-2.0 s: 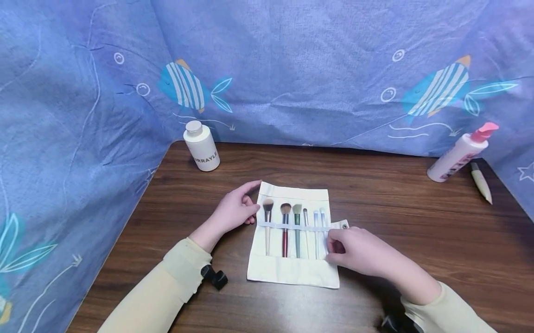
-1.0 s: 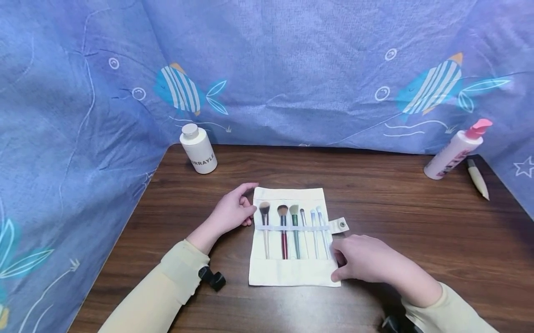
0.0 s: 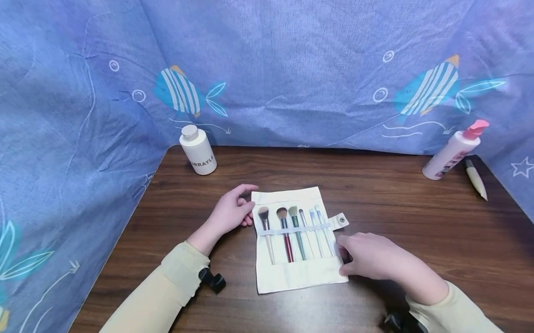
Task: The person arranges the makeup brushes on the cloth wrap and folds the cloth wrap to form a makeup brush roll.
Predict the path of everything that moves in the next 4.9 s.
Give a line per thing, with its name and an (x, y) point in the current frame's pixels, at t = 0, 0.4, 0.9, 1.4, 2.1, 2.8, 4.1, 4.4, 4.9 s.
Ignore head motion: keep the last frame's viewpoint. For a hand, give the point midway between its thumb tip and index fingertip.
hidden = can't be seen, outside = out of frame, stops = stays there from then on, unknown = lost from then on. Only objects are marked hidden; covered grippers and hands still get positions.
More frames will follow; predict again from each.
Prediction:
white cloth wrap with makeup brushes: (295, 238) (296, 238) (298, 243) (300, 242) (301, 239) (302, 240) stops
left hand: (256, 197) (257, 198) (251, 206) (251, 211) (253, 216) (255, 228) (256, 247) (256, 251) (256, 251)
right hand: (345, 271) (348, 267) (353, 259) (355, 246) (358, 231) (351, 228) (342, 219) (341, 217) (344, 223)

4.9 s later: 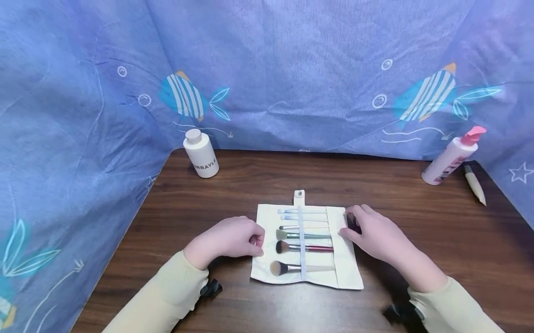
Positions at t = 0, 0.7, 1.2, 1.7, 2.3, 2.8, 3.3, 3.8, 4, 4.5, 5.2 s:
white cloth wrap with makeup brushes: (305, 245) (303, 245) (303, 234) (302, 230) stops
left hand: (257, 253) (255, 273) (256, 251) (251, 240) (251, 240) (271, 233) (289, 258) unknown
right hand: (344, 227) (340, 279) (340, 262) (345, 250) (345, 243) (343, 241) (341, 239) (331, 237) (323, 245) (321, 247) (336, 245)

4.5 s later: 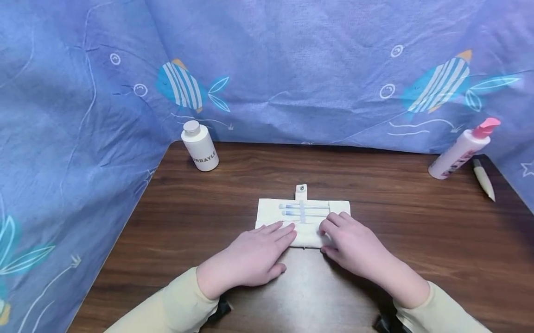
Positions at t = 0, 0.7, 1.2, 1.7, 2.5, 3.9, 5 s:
left hand: (291, 252) (279, 236) (273, 228) (271, 223) (282, 229) (286, 244) (287, 244)
right hand: (324, 243) (338, 242) (338, 239) (337, 227) (337, 219) (305, 207) (305, 213)

